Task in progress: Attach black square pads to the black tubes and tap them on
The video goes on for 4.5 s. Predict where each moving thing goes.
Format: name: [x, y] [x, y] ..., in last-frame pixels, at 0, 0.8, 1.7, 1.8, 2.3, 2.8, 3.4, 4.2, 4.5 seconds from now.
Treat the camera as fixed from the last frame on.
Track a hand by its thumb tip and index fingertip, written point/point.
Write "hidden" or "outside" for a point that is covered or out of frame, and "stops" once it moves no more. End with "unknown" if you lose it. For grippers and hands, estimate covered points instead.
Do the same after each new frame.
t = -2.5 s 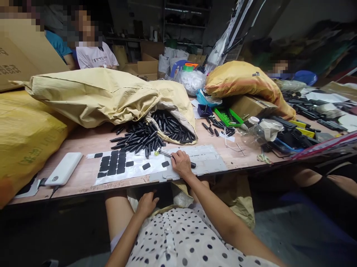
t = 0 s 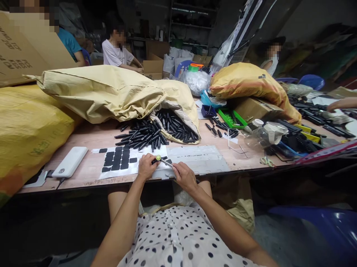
small mallet with yellow head: [172, 168] [179, 158] [179, 157] [179, 157] [179, 157] [179, 157] [177, 163] [178, 155] [177, 154]
black tube: hidden hidden hidden hidden [140, 146] [158, 157] [158, 157] [159, 158] [159, 161]
left hand: [157, 161]/[159, 159] [158, 164]/[160, 163] [165, 183]/[167, 181] [158, 163]/[159, 162] [140, 148]/[139, 147] [156, 159]/[157, 158] [157, 159]/[158, 157] [157, 160]/[158, 158] [157, 162]/[158, 160]
right hand: [174, 167]/[170, 166] [176, 156]/[175, 155] [176, 156]/[175, 156] [176, 156]/[175, 156] [175, 156]/[175, 155] [175, 155]/[175, 155] [175, 161]/[172, 160] [174, 154]/[172, 154] [173, 153]/[172, 152]

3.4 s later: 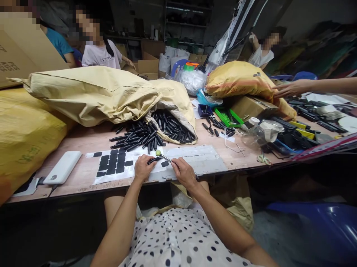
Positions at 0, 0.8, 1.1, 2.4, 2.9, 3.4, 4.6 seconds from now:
small mallet with yellow head: [174, 165] [175, 156] [174, 155] [174, 155] [174, 154] [175, 155] [171, 167]
black tube: hidden hidden hidden hidden [144, 150] [153, 160] [152, 160]
left hand: [154, 161]/[154, 159] [154, 163]/[155, 160] [154, 164]/[155, 162] [156, 164]/[157, 167] [145, 152]/[144, 153] [153, 162]/[153, 160] [154, 161]/[154, 159]
right hand: [172, 163]/[169, 162] [171, 155]/[169, 155] [170, 154]/[169, 153] [170, 154]/[170, 154] [170, 153]/[169, 153] [170, 153]/[169, 152] [168, 164]/[166, 165]

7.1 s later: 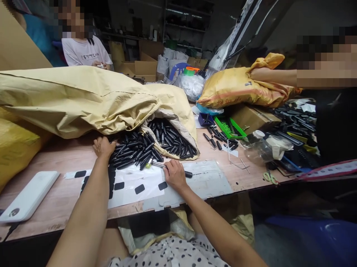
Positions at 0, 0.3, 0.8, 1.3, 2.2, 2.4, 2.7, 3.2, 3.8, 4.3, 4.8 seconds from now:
small mallet with yellow head: [169, 168] [169, 168] [169, 167] [169, 167] [174, 169] [176, 174] [174, 182] [171, 186] [174, 171] stops
black tube: hidden [108, 146] [117, 151] [114, 152] hidden hidden hidden hidden hidden hidden hidden
black tube: hidden hidden hidden hidden [149, 176] [149, 175] [149, 174] [150, 175] [151, 176] [161, 210] hidden
left hand: [116, 140]/[112, 140] [115, 146]/[109, 147] [119, 151]/[115, 148] [115, 150]/[115, 146] [149, 178]/[149, 175] [150, 177]/[149, 175] [150, 177]/[150, 175] [150, 177]/[150, 176] [151, 178]/[151, 177] [162, 214]/[162, 209] [156, 227]/[158, 220]
right hand: [164, 168]/[163, 167] [164, 167]/[163, 166] [164, 167]/[163, 166] [163, 166]/[162, 165] [167, 167]/[166, 167] [171, 172]/[169, 173] [170, 180]/[167, 180] [166, 183]/[163, 184] [168, 170]/[167, 169] stops

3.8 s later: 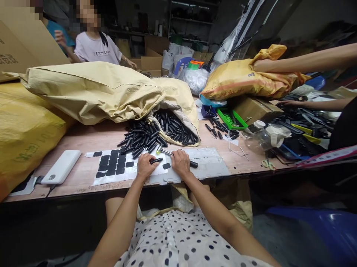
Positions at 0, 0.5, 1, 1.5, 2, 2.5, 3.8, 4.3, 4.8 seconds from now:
black tube: [156, 160] [164, 186] hidden hidden hidden hidden hidden hidden hidden
black tube: hidden hidden hidden [136, 153] [146, 155] [156, 160] [156, 160] [160, 162] hidden
left hand: [156, 162]/[155, 161] [165, 189]/[165, 186] [160, 203]/[162, 198] [135, 156]/[135, 153] [144, 159]/[144, 157] [154, 162]/[155, 160] [155, 163]/[155, 160] [158, 165]/[159, 165] [158, 201]/[159, 198]

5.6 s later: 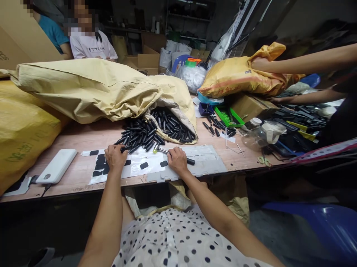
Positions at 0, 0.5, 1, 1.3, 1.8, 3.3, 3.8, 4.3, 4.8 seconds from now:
small mallet with yellow head: [174, 156] [174, 155] [176, 160] [174, 162] [170, 163] [174, 155] [173, 155] [174, 154] [173, 158]
black tube: [126, 148] [150, 156] [151, 155] [150, 155] [150, 157] hidden hidden hidden hidden
left hand: [124, 150]/[124, 147] [151, 158]/[152, 155] [151, 157]/[152, 154] [151, 157]/[151, 155] [152, 157]/[151, 155] [153, 198]/[156, 192] [148, 151]/[149, 149] [148, 153]/[148, 151] [149, 155]/[150, 152]
right hand: [168, 154]/[167, 153] [169, 153]/[166, 150] [172, 158]/[167, 154] [169, 159]/[165, 155] [165, 160]/[161, 157] [168, 154]/[167, 153] [168, 154]/[167, 153] [169, 153]/[167, 152] [168, 155]/[164, 152]

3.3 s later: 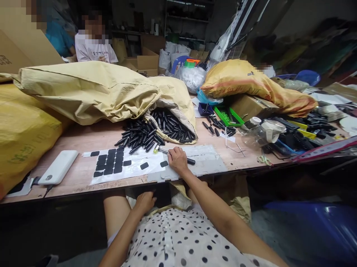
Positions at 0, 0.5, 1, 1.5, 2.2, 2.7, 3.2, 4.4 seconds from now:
black tube: hidden [149, 147] [149, 152] [152, 152] [152, 152] [152, 153] [161, 194] hidden
left hand: [154, 198]/[157, 192] [148, 152]/[149, 149] [148, 154]/[149, 152] [150, 155]/[151, 152] [150, 155]/[151, 152] [151, 155]/[151, 154] [160, 196]/[162, 193] [131, 155]/[130, 154]

